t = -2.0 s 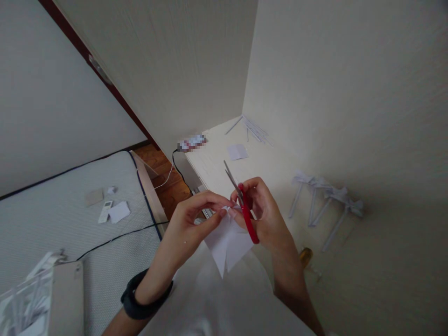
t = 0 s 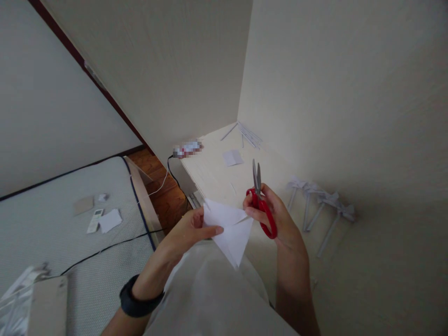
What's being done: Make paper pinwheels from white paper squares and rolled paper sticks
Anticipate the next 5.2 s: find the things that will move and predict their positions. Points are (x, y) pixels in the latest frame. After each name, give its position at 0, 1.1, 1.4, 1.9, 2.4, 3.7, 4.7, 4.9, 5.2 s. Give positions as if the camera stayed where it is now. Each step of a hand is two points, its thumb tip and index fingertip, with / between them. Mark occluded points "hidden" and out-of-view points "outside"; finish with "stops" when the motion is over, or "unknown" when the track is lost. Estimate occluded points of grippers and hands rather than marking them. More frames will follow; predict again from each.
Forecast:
red-handled scissors: (260, 198) (256, 216) (256, 216) (256, 216) (256, 216) (256, 216) hidden hidden hidden
white paper square with diagonal slits (pinwheel head): (227, 229) (222, 187) (234, 190) (249, 199) (265, 217) (306, 206) (317, 207) (315, 206) (313, 206)
left hand: (227, 228)/(225, 218) (225, 184)/(220, 179) (237, 191)/(231, 187) (253, 202)/(248, 197) (268, 218)/(262, 212) (309, 208)/(296, 200) (320, 209)/(313, 203) (316, 208)/(309, 204) (313, 205)/(310, 198)
right hand: (245, 207)/(253, 196) (266, 195)/(262, 193) (274, 179)/(271, 174) (273, 192)/(280, 185) (295, 211)/(295, 212) (357, 218)/(361, 219) (328, 213)/(327, 214) (328, 212)/(325, 214) (324, 210)/(324, 213)

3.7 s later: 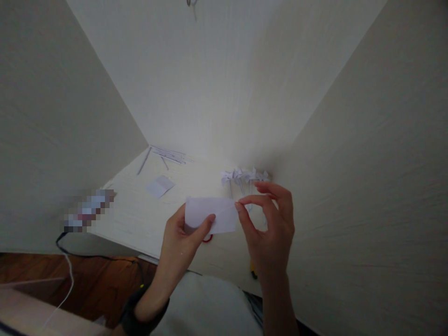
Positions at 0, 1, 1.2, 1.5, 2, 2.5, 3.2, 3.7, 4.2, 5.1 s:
white paper square with diagonal slits (pinwheel head): (212, 215) (220, 210) (217, 210) (216, 211) (214, 213) stops
left hand: (216, 214)/(211, 209) (222, 211)/(219, 206) (219, 211)/(217, 208) (217, 210)/(215, 203) (215, 210)/(210, 200) (215, 213)/(208, 202) (219, 214)/(213, 201) (218, 214)/(211, 201) (219, 215)/(211, 203) (205, 213)/(190, 187)
right hand: (243, 203)/(242, 204) (228, 210)/(225, 214) (226, 210)/(224, 215) (223, 210)/(222, 214) (226, 213)/(220, 211) (226, 212)/(226, 212) (229, 209)/(233, 210) (227, 213)/(230, 213) (225, 212)/(229, 213) (242, 212)/(241, 206)

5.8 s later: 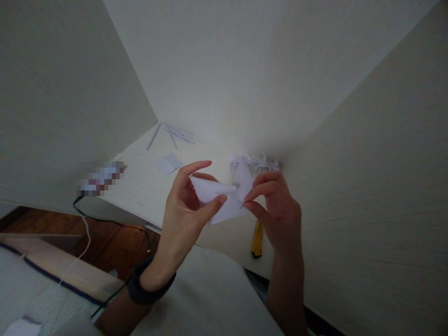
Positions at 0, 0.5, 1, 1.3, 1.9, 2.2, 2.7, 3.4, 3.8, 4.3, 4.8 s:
white paper square with diagonal slits (pinwheel head): (226, 196) (200, 203) (183, 203) (201, 209) (146, 333) outside outside (183, 232) stops
left hand: (225, 196)/(209, 163) (202, 203)/(187, 176) (185, 201)/(177, 183) (201, 209)/(194, 193) (148, 333)/(144, 304) outside outside/(118, 310) (184, 234)/(180, 217) (183, 228)/(180, 215) stops
right hand: (243, 200)/(248, 200) (216, 205)/(219, 199) (197, 203)/(196, 205) (207, 214)/(207, 215) outside outside outside (188, 235)/(184, 236) (187, 230)/(195, 223) (187, 230)/(198, 218) (185, 230)/(195, 217)

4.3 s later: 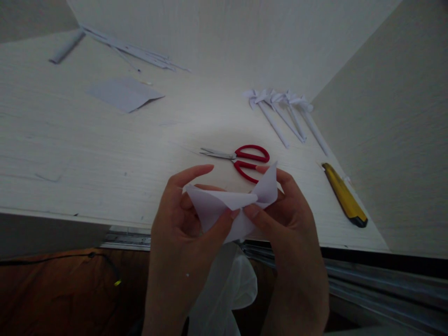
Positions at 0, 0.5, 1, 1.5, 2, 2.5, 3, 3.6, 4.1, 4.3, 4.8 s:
right hand: (244, 204)/(260, 170) (242, 205)/(251, 169) (242, 208)/(252, 170) (241, 208)/(248, 172) (239, 206)/(243, 174) (241, 210)/(246, 176) (261, 244)/(295, 230) (227, 249)/(225, 261) (254, 244)/(247, 241) (253, 230)/(252, 220) (250, 219)/(249, 220)

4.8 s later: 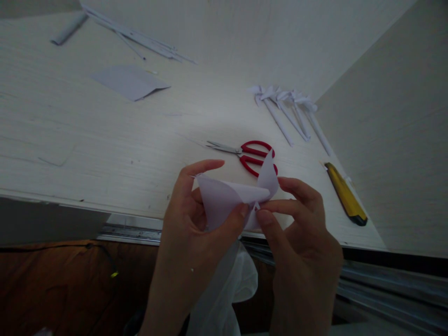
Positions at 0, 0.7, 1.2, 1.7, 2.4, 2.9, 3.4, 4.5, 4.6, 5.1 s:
white paper square with diagonal slits (pinwheel head): (242, 200) (241, 198) (240, 200) (241, 200) (245, 203) (249, 194) (248, 196) (253, 198) stops
left hand: (251, 199)/(221, 164) (248, 198)/(221, 164) (253, 201)/(225, 163) (249, 200)/(222, 164) (246, 205)/(221, 165) (231, 186)/(214, 173) (212, 183)/(209, 177) (235, 206)/(251, 199) stops
right hand: (260, 211)/(260, 211) (256, 207)/(258, 210) (257, 206)/(260, 212) (258, 206)/(266, 196) (248, 204)/(246, 188) (253, 192)/(249, 185) (253, 191)/(248, 185) (254, 193)/(247, 181) (253, 193)/(246, 181) (252, 194)/(246, 185)

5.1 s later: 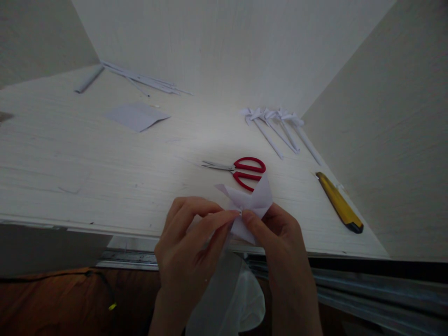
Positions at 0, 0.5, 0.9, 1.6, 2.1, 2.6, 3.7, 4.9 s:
white paper square with diagonal slits (pinwheel head): (243, 209) (241, 209) (238, 210) (240, 211) (241, 220) (247, 209) (204, 132) (210, 133)
left hand: (226, 219)/(238, 215) (226, 218)/(237, 214) (222, 217)/(229, 211) (226, 221)/(236, 219) (233, 219)/(207, 180) (248, 206)/(226, 167) (203, 125)/(197, 110) (200, 122)/(200, 117)
right hand: (241, 208)/(236, 200) (240, 209)/(236, 200) (237, 211)/(232, 203) (238, 212)/(234, 201) (235, 225)/(236, 207) (247, 208)/(241, 192) (205, 132)/(201, 131) (214, 134)/(210, 135)

